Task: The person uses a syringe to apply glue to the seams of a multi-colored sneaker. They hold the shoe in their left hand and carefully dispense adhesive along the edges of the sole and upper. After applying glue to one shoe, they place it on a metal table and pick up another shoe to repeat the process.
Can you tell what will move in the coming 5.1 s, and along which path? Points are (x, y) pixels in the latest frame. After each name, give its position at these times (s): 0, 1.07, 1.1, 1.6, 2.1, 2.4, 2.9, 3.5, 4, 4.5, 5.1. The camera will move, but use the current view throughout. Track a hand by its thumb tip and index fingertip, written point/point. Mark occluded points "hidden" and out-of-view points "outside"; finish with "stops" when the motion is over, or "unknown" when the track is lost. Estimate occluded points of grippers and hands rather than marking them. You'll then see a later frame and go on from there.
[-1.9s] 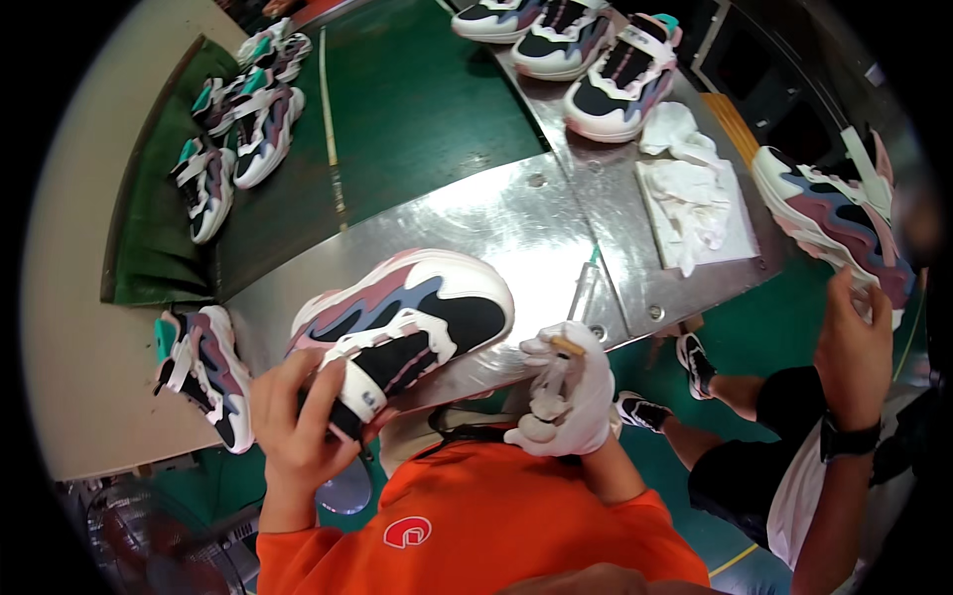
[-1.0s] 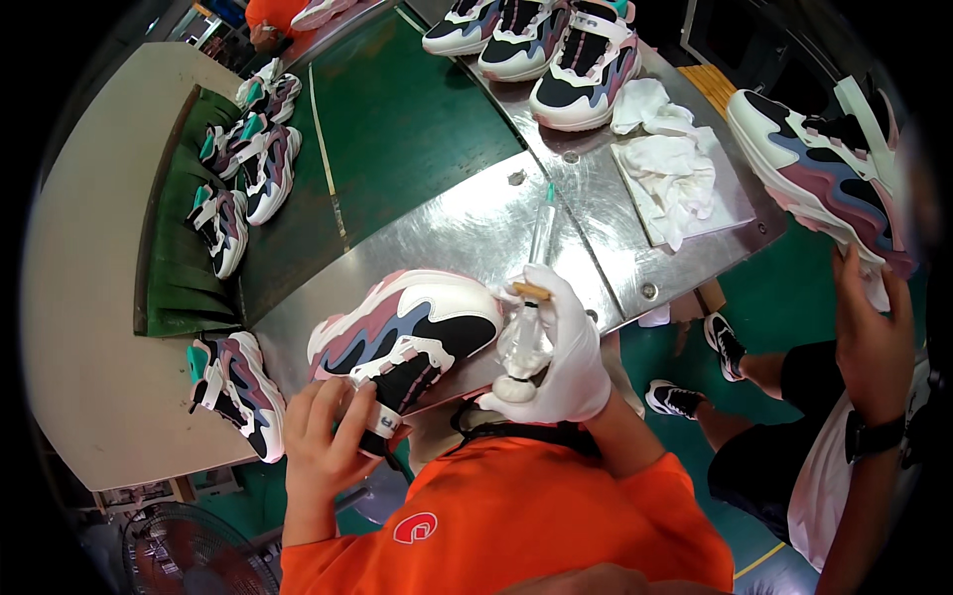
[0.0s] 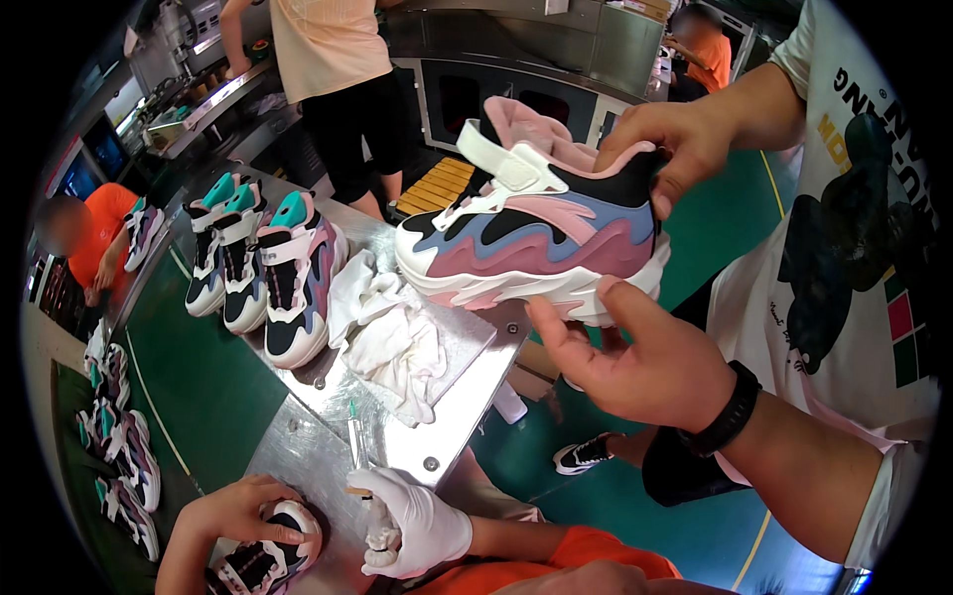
glue syringe with teal tip: (362, 469) (361, 468) (362, 470) (373, 495) (408, 469) (323, 558) (261, 571) (249, 583) (248, 564) (241, 554) (302, 527)
multi-colored sneaker with teal last inside: (268, 553) (270, 553) (268, 553) outside outside outside outside outside outside (250, 583) (271, 576)
left hand: (302, 544)/(300, 505) (307, 541)/(307, 513) (309, 540)/(309, 515) outside/(211, 553) outside/(191, 554) (209, 590)/(194, 545) unknown
right hand: (374, 550)/(352, 474) (371, 550)/(350, 473) (371, 550)/(350, 473) (387, 565)/(361, 486) (425, 535)/(403, 453) outside/(333, 508) outside/(262, 558) outside/(269, 571) outside/(263, 550) (274, 579)/(257, 545) (339, 517)/(330, 519)

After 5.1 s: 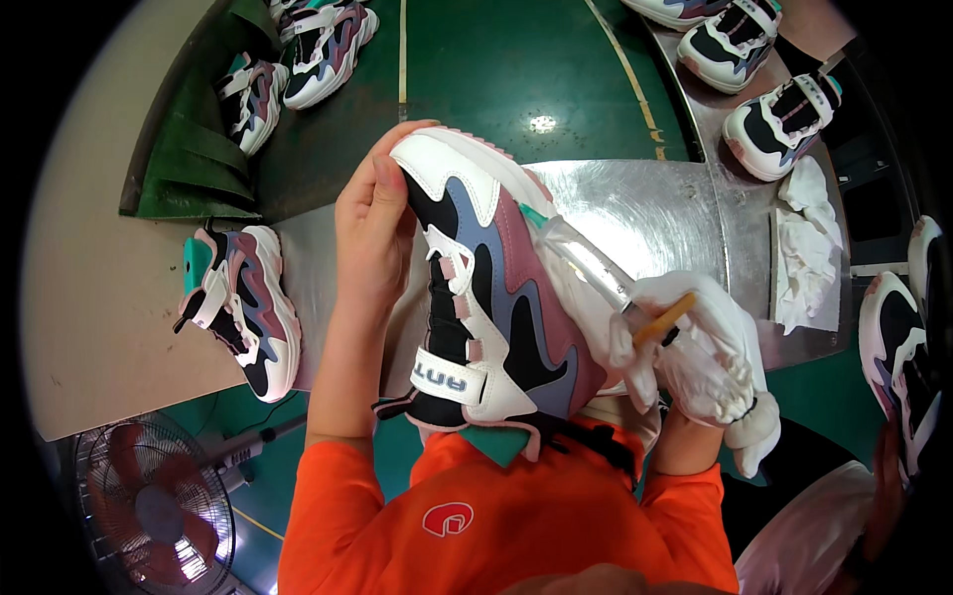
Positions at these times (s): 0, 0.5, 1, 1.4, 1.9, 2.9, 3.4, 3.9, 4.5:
glue syringe with teal tip: (608, 277) (624, 311) (651, 358) (671, 386) (677, 389) (662, 389) (662, 370) (649, 366) (649, 362)
multi-colored sneaker with teal last inside: (488, 290) (494, 299) (505, 299) (509, 303) (506, 299) (466, 283) (462, 260) (441, 300) (468, 312)
left hand: (386, 152)/(433, 127) (389, 150)/(430, 127) (395, 146)/(440, 127) (386, 147)/(433, 128) (385, 137)/(426, 140) (380, 129)/(411, 165) (351, 188)/(373, 198) (347, 318)/(353, 300) (385, 370)/(390, 342)
right hand: (706, 325)/(649, 299) (735, 386)/(655, 332) (734, 413)/(687, 374) (751, 441)/(697, 390) (761, 449)/(699, 395) (694, 472)/(686, 418) (730, 511)/(685, 397) (697, 528)/(695, 407) (674, 525)/(672, 398)

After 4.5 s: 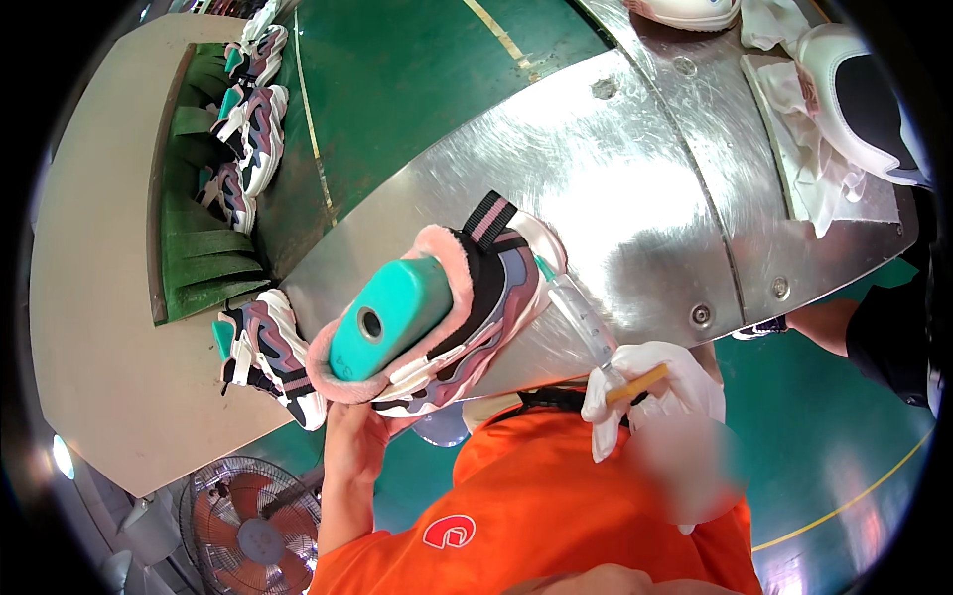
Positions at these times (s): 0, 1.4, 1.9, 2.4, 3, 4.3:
glue syringe with teal tip: (591, 330) (566, 397) (557, 408) (660, 400) (679, 383) (646, 339)
multi-colored sneaker with teal last inside: (439, 312) (481, 326) (484, 324) (472, 345) (408, 322) (331, 374)
left hand: (363, 387)/(381, 358) (418, 426)/(457, 410) (419, 426)/(456, 405) (472, 400)/(430, 319) (402, 378)/(369, 331) (338, 395)/(305, 390)
right hand: (664, 529)/(617, 374) (552, 580)/(572, 434) (546, 583)/(561, 436) (582, 561)/(665, 411) (594, 485)/(680, 375) (581, 430)/(663, 306)

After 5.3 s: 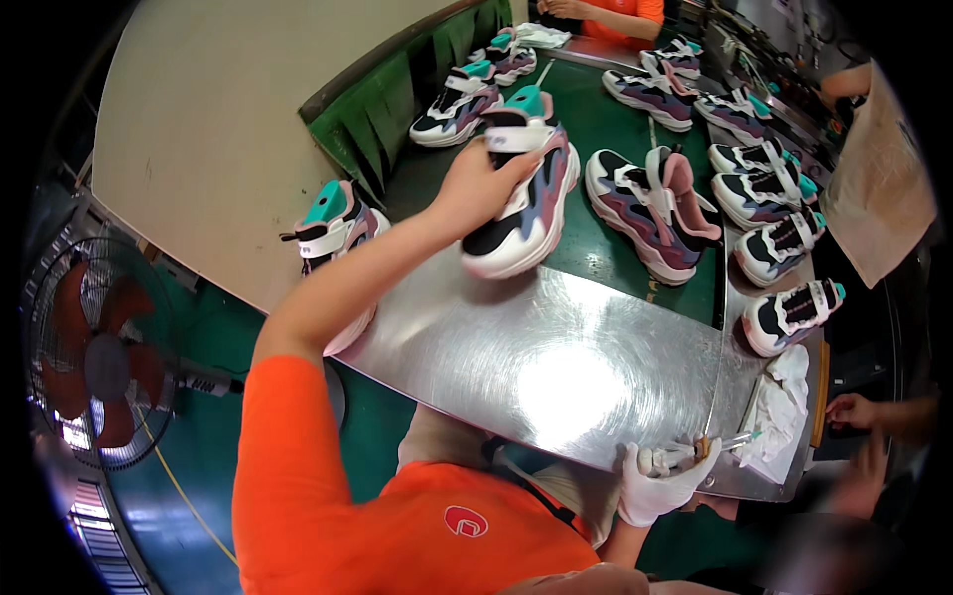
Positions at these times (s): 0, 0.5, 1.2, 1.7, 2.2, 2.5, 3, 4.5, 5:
glue syringe with teal tip: (703, 448) (704, 437) (704, 454) (751, 448) (763, 287) (801, 217) (782, 418) (740, 440) (741, 434)
multi-colored sneaker with teal last inside: (521, 193) (558, 277) (557, 293) (548, 357) (538, 369) (542, 367) (519, 301) (478, 141) (478, 141)
multi-colored sneaker with open strap and pink lining: (651, 213) (651, 213) (651, 213) (651, 213) (651, 213) (651, 213) (651, 213) (661, 227) (660, 355)
left hand: (535, 159)/(524, 154) (598, 253)/(551, 196) (524, 241)/(567, 238) (479, 382)/(495, 314) (464, 389)/(483, 330) (461, 389)/(473, 334) (477, 321)/(470, 258) (645, 226)/(645, 184) (611, 326)/(594, 264)
right hand: (637, 447)/(718, 439) (643, 441)/(716, 427) (636, 458)/(716, 441) (684, 460)/(762, 435) (677, 290)/(774, 270) (709, 220)/(789, 205) (724, 407)/(794, 398) (690, 437)/(753, 433) (684, 436)/(749, 426)

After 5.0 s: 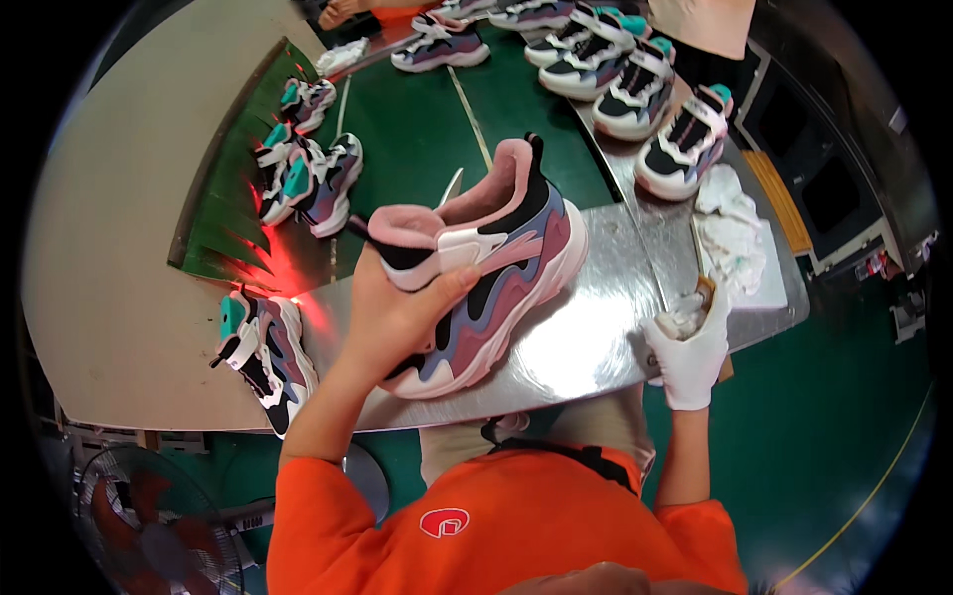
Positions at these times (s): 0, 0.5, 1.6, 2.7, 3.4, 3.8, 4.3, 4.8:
glue syringe with teal tip: (704, 290) (701, 340) (726, 312) (649, 351) (628, 336) (623, 341) (620, 337) (596, 181)
multi-colored sneaker with open strap and pink lining: (479, 283) (536, 325) (564, 324) (473, 422) (458, 360) (458, 345) (436, 342) (463, 337)
left hand: (473, 274)/(429, 232) (508, 356)/(482, 325) (522, 265)/(541, 224) (506, 350)/(494, 229) (521, 353)/(510, 225) (514, 341)/(505, 218) (503, 329)/(495, 213) (466, 270)/(475, 179)
right hand: (646, 324)/(710, 277) (666, 395)/(704, 328) (688, 377)/(731, 303) (684, 460)/(683, 368) (673, 459)/(666, 357) (661, 503)/(660, 350) (687, 451)/(663, 356) (541, 375)/(604, 155)

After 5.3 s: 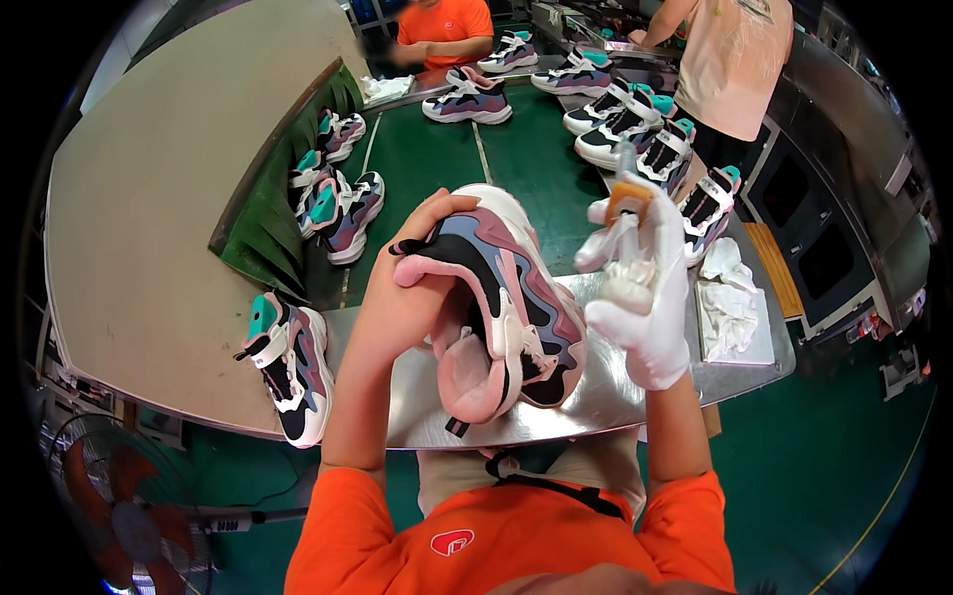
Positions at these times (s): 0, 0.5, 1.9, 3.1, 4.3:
glue syringe with teal tip: (627, 201) (603, 191) (721, 352) (715, 351) (717, 370)
multi-colored sneaker with open strap and pink lining: (494, 305) (507, 340) (477, 337) (415, 185) (479, 131)
left hand: (450, 263)/(469, 209) (463, 293)/(483, 241) (411, 304)/(426, 251) (386, 197)/(383, 212) (471, 144)/(455, 135)
right hand: (564, 310)/(627, 179) (530, 241)/(595, 176) (674, 368)/(725, 336) (668, 370)/(721, 339) (670, 393)/(730, 360)

